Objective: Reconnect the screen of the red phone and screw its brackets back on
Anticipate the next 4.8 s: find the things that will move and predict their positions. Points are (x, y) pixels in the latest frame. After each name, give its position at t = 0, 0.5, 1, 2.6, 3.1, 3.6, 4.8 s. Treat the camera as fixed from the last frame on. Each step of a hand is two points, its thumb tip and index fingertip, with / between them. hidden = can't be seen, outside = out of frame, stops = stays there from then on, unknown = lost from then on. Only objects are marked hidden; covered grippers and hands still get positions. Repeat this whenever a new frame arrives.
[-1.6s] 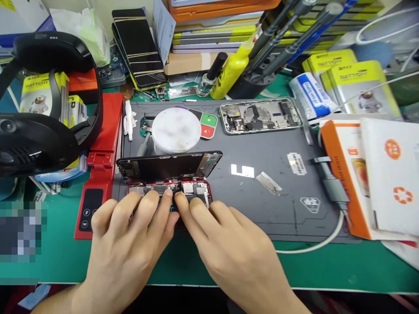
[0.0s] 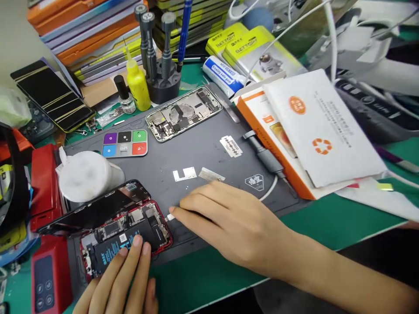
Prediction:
black phone screen: (95, 208) (95, 208) (95, 208) (95, 208) (95, 208) (95, 208) (102, 224)
white charging cable: (267, 193) (260, 188) (257, 198) (244, 221) stops
right hand: (189, 213)/(175, 211) (189, 206)/(175, 213) (182, 221)/(173, 217) unknown

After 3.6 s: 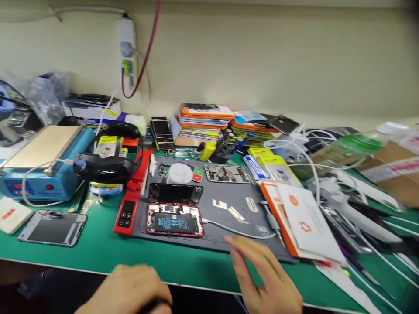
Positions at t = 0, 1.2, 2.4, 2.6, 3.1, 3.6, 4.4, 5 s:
black phone screen: (175, 193) (178, 195) (181, 215) stops
left hand: (169, 283)/(166, 267) (157, 189)/(149, 190) (159, 224)/(158, 199) (159, 227)/(159, 197) stops
right hand: (236, 256)/(225, 247) (208, 194)/(204, 191) (200, 223)/(195, 203) (200, 226)/(194, 204) (199, 229)/(194, 205) stops

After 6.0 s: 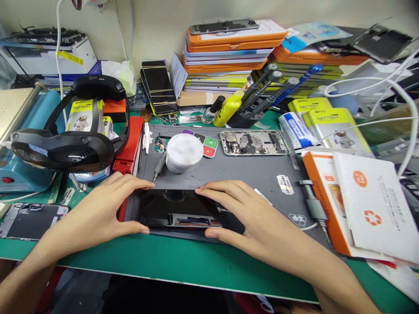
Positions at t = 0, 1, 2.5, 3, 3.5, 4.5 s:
left hand: (149, 227)/(152, 187) (149, 226)/(152, 187) (141, 216)/(146, 182) unknown
right hand: (202, 228)/(195, 194) (203, 228)/(193, 192) (198, 230)/(196, 182) (194, 226)/(192, 179) (193, 234)/(188, 183) (199, 227)/(190, 189)

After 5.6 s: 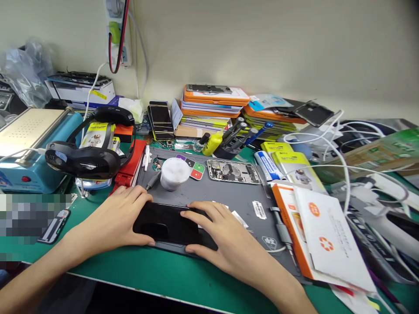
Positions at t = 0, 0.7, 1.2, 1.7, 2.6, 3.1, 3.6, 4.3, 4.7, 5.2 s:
black phone screen: (167, 224) (175, 231) stops
left hand: (149, 241)/(149, 204) (164, 252)/(155, 208) (164, 257)/(149, 208) (164, 254)/(148, 209) (165, 251)/(148, 210) stops

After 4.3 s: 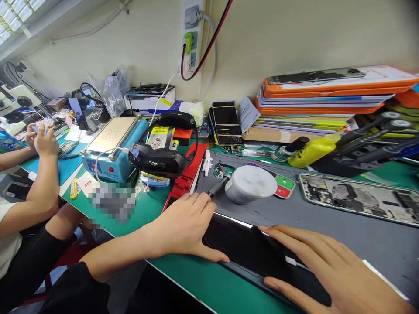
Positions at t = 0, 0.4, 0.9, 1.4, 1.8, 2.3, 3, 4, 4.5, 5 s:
left hand: (234, 267)/(210, 215) (234, 267)/(209, 214) (231, 266)/(210, 214) (231, 264)/(210, 212) (229, 262)/(212, 211) (228, 260)/(212, 211) (228, 259)/(212, 214) (226, 258)/(214, 211) (224, 254)/(214, 210) (222, 252)/(214, 208)

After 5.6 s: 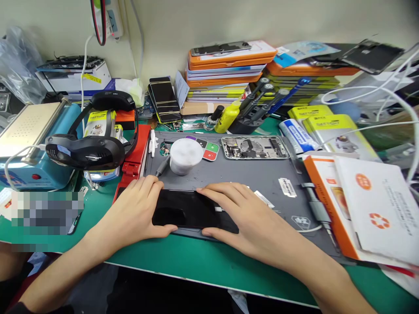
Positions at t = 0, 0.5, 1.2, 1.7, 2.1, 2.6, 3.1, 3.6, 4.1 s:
black phone screen: (185, 209) (185, 207) (186, 206) (187, 207) (187, 209) (186, 209) (182, 207) (182, 209) (188, 194)
left hand: (172, 226)/(163, 190) (173, 223)/(163, 191) (172, 217)/(166, 186) (173, 218)/(164, 186) (174, 230)/(163, 190) (173, 228)/(163, 189) (173, 225)/(164, 189) (167, 220)/(163, 191) (169, 189)/(163, 191)
right hand: (202, 224)/(199, 192) (202, 222)/(198, 191) (206, 220)/(204, 187) (207, 218)/(205, 186) (208, 221)/(201, 187) (207, 221)/(202, 188) (204, 223)/(201, 189) (207, 224)/(200, 191) (225, 206)/(207, 188)

